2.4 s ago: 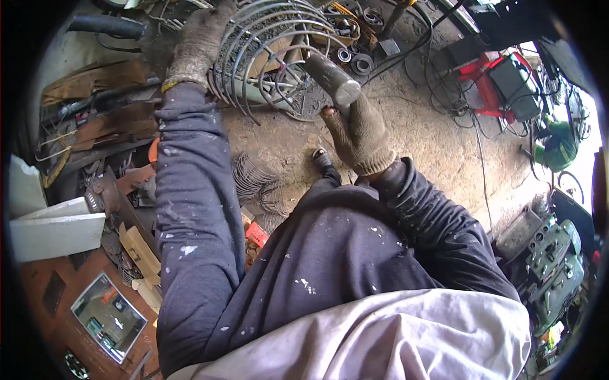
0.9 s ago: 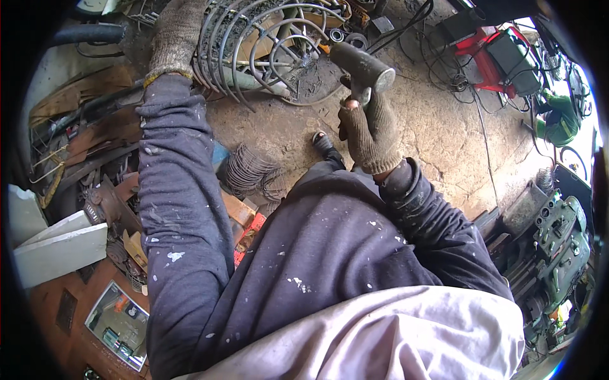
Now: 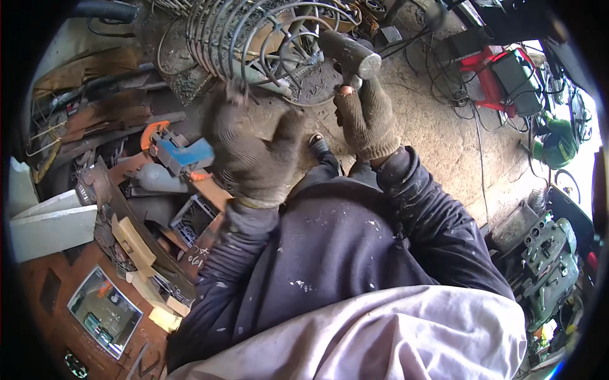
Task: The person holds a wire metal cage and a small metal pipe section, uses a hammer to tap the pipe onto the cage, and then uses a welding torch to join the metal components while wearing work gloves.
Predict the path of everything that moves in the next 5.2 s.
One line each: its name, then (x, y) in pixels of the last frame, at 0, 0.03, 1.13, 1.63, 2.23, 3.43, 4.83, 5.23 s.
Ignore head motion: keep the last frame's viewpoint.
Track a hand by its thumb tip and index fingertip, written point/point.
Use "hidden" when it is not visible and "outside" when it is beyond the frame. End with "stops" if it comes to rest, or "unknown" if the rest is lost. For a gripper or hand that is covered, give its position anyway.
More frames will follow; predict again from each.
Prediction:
steel hammer with cylindrical head: (351, 68) (349, 70) (287, 169) (308, 149) (303, 139) (339, 121) (355, 67) (366, 72)
curved wire metal cage: (262, 40) (262, 40) (266, 31) (270, 38) (272, 41) (271, 31) (268, 38) (267, 36)
left hand: (291, 97)/(250, 85) (289, 84)/(245, 70) (320, 165)/(306, 151) (330, 147)/(315, 141) (320, 115)/(304, 113) (362, 135)/(334, 122) (287, 71)/(294, 65) (280, 72)/(287, 64)
right hand: (342, 88)/(346, 74) (341, 90)/(345, 75) (323, 51)/(312, 48) (312, 45)/(293, 60) (311, 63)/(301, 68) (368, 159)/(331, 105) (345, 86)/(340, 56) (352, 92)/(354, 71)

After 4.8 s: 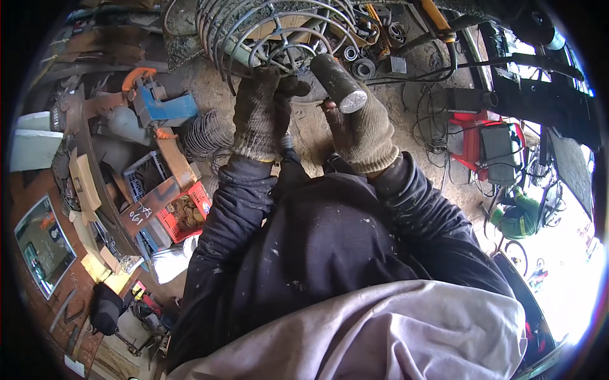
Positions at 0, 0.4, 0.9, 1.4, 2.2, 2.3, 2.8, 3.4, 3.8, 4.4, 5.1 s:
steel hammer with cylindrical head: (340, 93) (350, 100) (362, 122) (373, 115) (384, 128) (374, 131) (332, 123) (346, 128) (350, 126) (338, 130) (344, 124)
curved wire metal cage: (274, 32) (275, 30) (274, 15) (274, 15) (274, 15) (274, 15) (275, 24) (273, 34) stops
left hand: (276, 73)/(285, 68) (269, 72)/(279, 65) (273, 118)/(293, 109) (295, 145)/(295, 138) (287, 145)/(287, 136) (279, 125)/(281, 120) (278, 84)/(282, 80) (272, 100)/(278, 94) (271, 114)/(274, 107) (270, 107)/(272, 100) (272, 102)/(273, 95)
right hand: (322, 108)/(331, 78) (328, 114)/(339, 94) (351, 133)/(354, 114) (354, 122)/(356, 109) (371, 142)/(375, 127) (361, 148)/(367, 129) (325, 140)/(335, 122) (338, 144)/(346, 128) (345, 144)/(352, 131) (334, 149)/(342, 136) (341, 144)/(347, 128)

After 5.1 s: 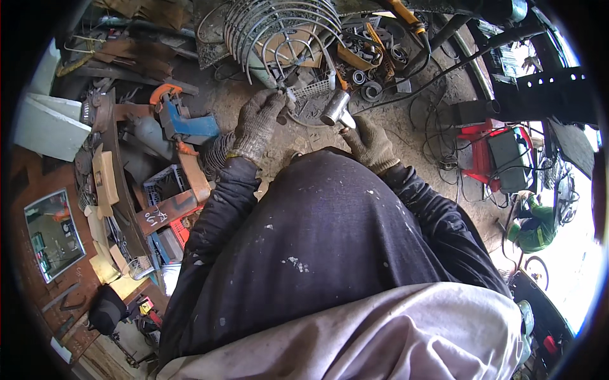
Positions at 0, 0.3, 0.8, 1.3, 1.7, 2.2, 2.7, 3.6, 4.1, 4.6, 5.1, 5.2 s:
steel hammer with cylindrical head: (344, 116) (333, 119) (319, 100) (306, 105) (315, 94) (333, 99) (355, 114) (367, 124) (364, 124) (365, 124) (393, 119) (397, 115)
left hand: (282, 97)/(283, 94) (262, 79)/(255, 76) (279, 69)/(259, 72) (279, 70)/(257, 77) (279, 71)/(255, 76) (278, 72)/(258, 73) (285, 101)/(280, 97) (280, 87)/(292, 81) (281, 174)/(280, 167) (290, 167)/(286, 168) (292, 188)/(285, 189) (296, 188)/(290, 187)
right hand: (342, 132)/(349, 122) (334, 133)/(340, 118) (316, 116)/(324, 101) (311, 115)/(317, 98) (315, 112)/(323, 98) (332, 114)/(337, 98) (348, 130)/(358, 118) (361, 140)/(369, 130) (359, 139)/(367, 131) (361, 139)/(367, 130) (383, 133)/(386, 128) (388, 129)/(390, 123)

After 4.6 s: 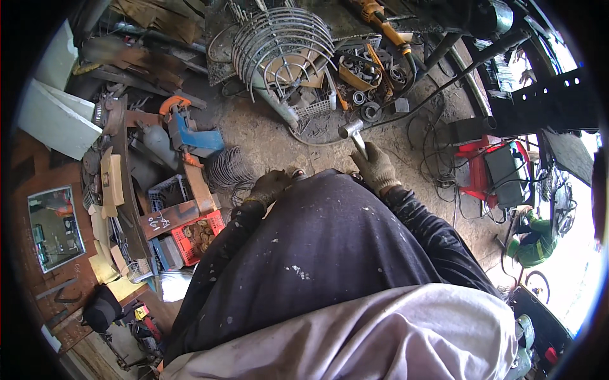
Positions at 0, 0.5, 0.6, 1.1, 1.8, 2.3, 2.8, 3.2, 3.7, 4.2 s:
steel hammer with cylindrical head: (359, 142) (385, 137) (389, 133) (383, 90) (317, 119) (319, 113) (317, 116) (319, 103) (312, 92) (320, 102)
left hand: (289, 181)/(285, 181) (290, 201)/(284, 201) (294, 200)/(289, 200) (340, 149)/(336, 136) (285, 101)/(291, 100) stops
right hand: (354, 155)/(361, 147) (375, 150)/(379, 145) (380, 146)/(382, 140) (369, 106)/(368, 97) (325, 135)/(326, 117) (325, 130)/(327, 110) (325, 133)/(325, 110) (323, 119)/(326, 100) (318, 107)/(320, 96) (327, 116)/(325, 112)

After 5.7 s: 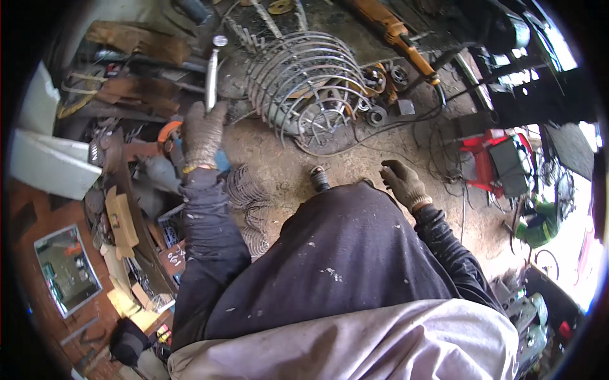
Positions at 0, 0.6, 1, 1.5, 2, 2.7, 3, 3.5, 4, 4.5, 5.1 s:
steel hammer with cylindrical head: (212, 76) (226, 58) (228, 69) stops
left hand: (221, 104)/(211, 111) (236, 82)/(222, 79) (230, 90)/(222, 84) (258, 125)/(250, 116) (273, 178)/(267, 174) (284, 220)/(281, 217) (283, 217)/(282, 215) (307, 216)/(304, 212) stops
right hand: (385, 169)/(385, 165) (381, 178)/(387, 172) (378, 161)/(380, 157) (384, 128)/(377, 133) (388, 128)/(379, 130) (367, 98)/(347, 104) (370, 92)/(351, 93) (357, 97)/(342, 112) (354, 95)/(338, 109) (377, 85)/(338, 105) (364, 97)/(340, 108)

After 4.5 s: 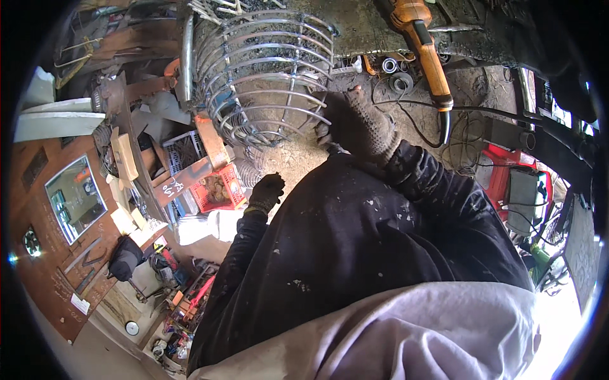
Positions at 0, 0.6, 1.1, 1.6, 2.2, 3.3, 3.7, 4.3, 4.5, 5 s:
left hand: (283, 185)/(282, 177) (283, 183)/(282, 178) (277, 174)/(278, 167) (205, 124)/(195, 112) (224, 111)/(212, 86) (225, 109)/(214, 85) (225, 110)/(214, 85) (229, 112)/(216, 86) (226, 113)/(217, 88) (228, 120)/(222, 93)
right hand: (356, 85)/(308, 95) (333, 99)/(307, 101) (331, 105)/(309, 112) (304, 137)/(333, 105) (302, 134)/(336, 112) (277, 143)/(350, 96) (272, 144)/(345, 100) (268, 145)/(336, 98) (273, 142)/(333, 101) (276, 140)/(335, 103)

